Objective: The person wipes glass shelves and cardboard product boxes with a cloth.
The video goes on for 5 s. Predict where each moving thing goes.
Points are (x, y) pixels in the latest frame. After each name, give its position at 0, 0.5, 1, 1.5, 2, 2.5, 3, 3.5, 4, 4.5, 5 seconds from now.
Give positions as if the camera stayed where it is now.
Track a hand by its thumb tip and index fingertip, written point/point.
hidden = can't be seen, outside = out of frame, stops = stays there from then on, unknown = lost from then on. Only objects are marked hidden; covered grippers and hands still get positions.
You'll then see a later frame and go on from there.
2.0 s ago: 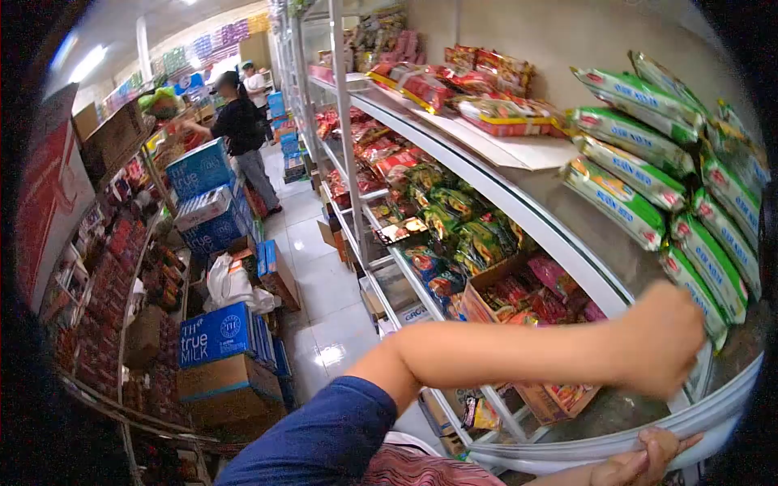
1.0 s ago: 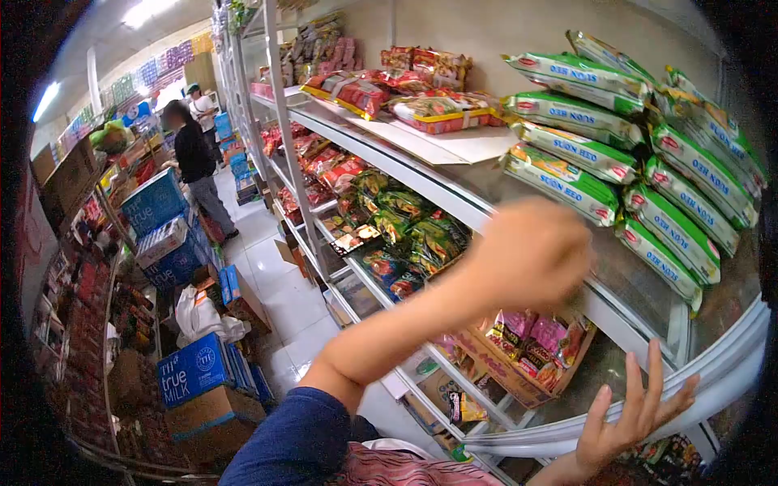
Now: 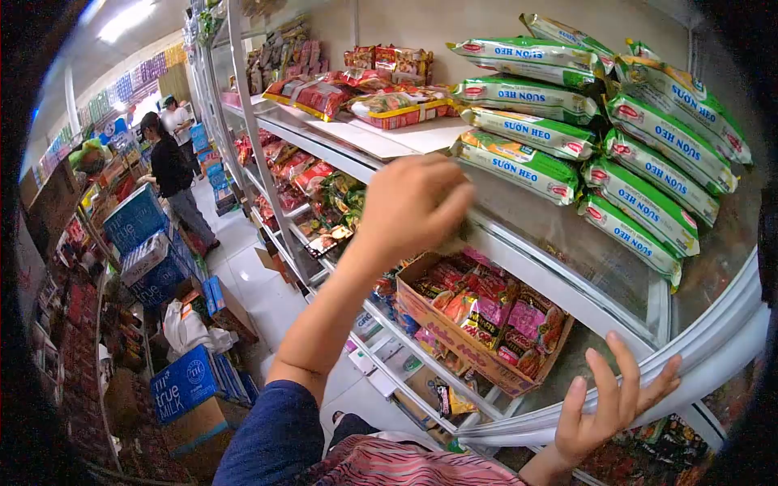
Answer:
crumpled olive-green cloth: (455, 236) (499, 270) hidden hidden hidden (453, 205) (525, 222) (574, 330) (483, 402) (476, 388) (480, 390)
left hand: (474, 201)/(470, 191) (518, 228)/(503, 222) (616, 325)/(603, 303) (461, 187)/(443, 187) (592, 287)/(596, 231) (432, 216)/(443, 189) (428, 224)/(445, 195) (419, 240)/(435, 211) (350, 251)/(342, 227) (370, 272)/(368, 255) (365, 267)/(358, 249)
right hand: (586, 382)/(598, 357) (594, 378)/(594, 359) (585, 386)/(587, 367) (589, 385)/(599, 364) (551, 327)/(601, 298) (456, 211)/(480, 180) (516, 229)/(560, 224) (560, 344)/(588, 341) (474, 406)/(491, 405) (465, 381)/(478, 383) (475, 388)/(487, 387)

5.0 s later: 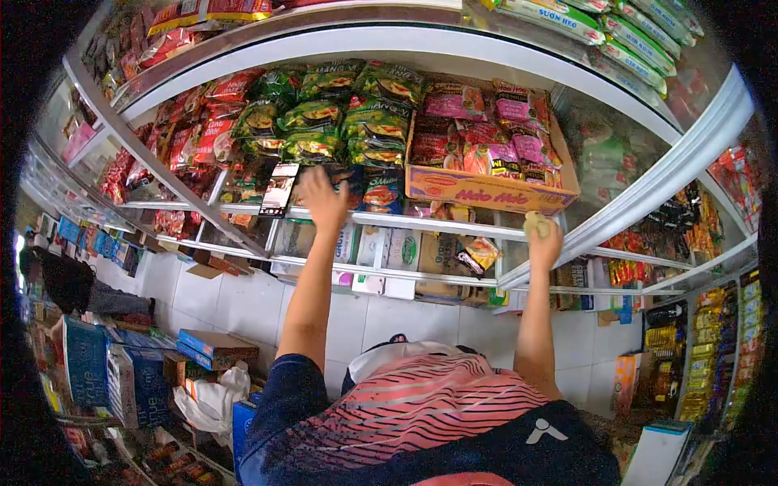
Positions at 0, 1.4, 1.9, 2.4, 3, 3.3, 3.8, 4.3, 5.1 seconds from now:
crumpled olive-green cloth: (535, 225) (461, 196) (423, 192) (447, 210) (506, 212) (514, 225) (548, 336) (621, 248) (610, 239)
left hand: (343, 185)/(322, 173) (348, 170)/(338, 164) (394, 178)/(405, 173) (411, 180)/(402, 165) (400, 178)/(400, 172) (408, 184)/(404, 175) (304, 188)/(278, 178) (493, 272)/(491, 256) (577, 281)/(574, 257)
right hand: (529, 226)/(538, 219) (468, 211)/(465, 195) (431, 203)/(427, 199) (456, 215)/(449, 211) (506, 222)/(498, 214) (525, 233)/(518, 220) (542, 338)/(547, 326) (616, 256)/(624, 244) (606, 244)/(609, 236)

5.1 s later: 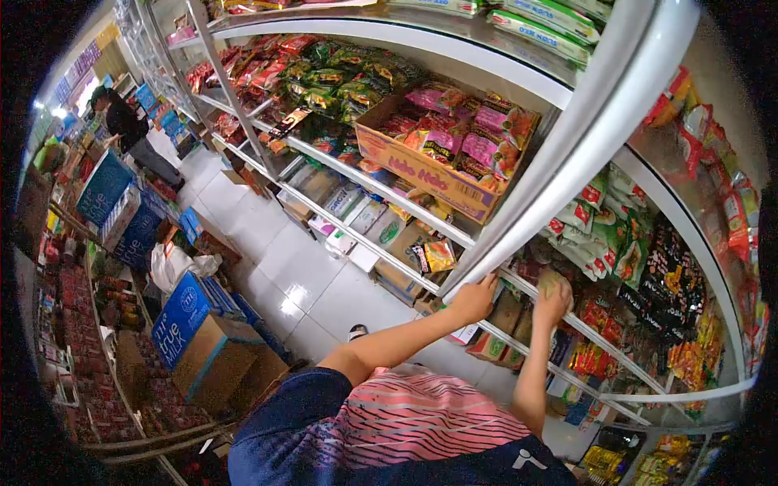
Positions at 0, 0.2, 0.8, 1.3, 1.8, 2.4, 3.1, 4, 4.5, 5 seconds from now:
crumpled olive-green cloth: (551, 284) (515, 273) (461, 302) (454, 309) (436, 227) (466, 13) hidden (489, 108) (533, 279) (597, 302)
left hand: (486, 304)/(493, 277) (484, 300)/(484, 291) (335, 182)/(333, 175) (314, 120)/(306, 111) (310, 122)/(311, 118) (476, 38)/(484, 6) (488, 36)/(481, 25) (485, 115)/(505, 99) (265, 23)/(262, 3) (230, 55)/(219, 38)
right hand: (544, 287)/(553, 280) (513, 285)/(521, 273) (467, 307)/(477, 300) (452, 316)/(468, 309) (442, 241)/(457, 227) (511, 80)/(516, 61) (547, 75)/(544, 57) (468, 173)/(496, 118) (527, 290)/(552, 272) (590, 304)/(608, 288)

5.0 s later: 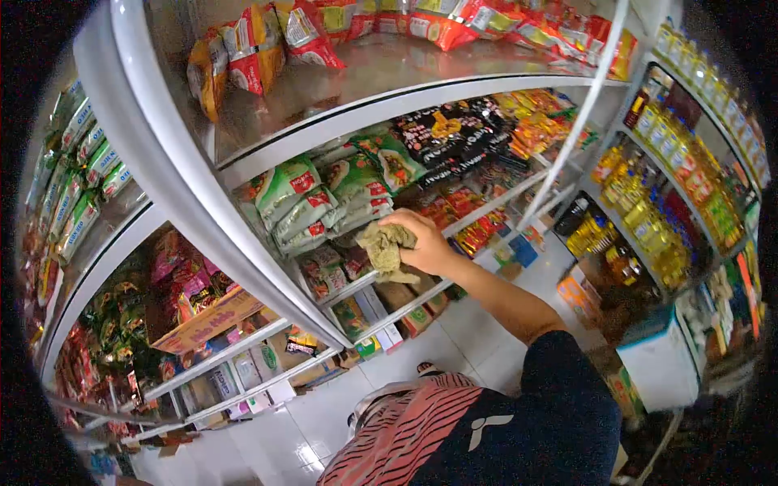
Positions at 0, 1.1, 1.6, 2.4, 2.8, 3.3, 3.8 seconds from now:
crumpled olive-green cloth: (387, 249) (436, 222) (436, 222) (436, 222) (436, 222) (436, 222) (400, 232)
right hand: (391, 250)/(384, 225) (682, 173)/(674, 164) (678, 165)/(674, 151) (679, 179)/(681, 162) (661, 87)/(665, 76) (669, 126)/(681, 113) (404, 250)/(405, 231)

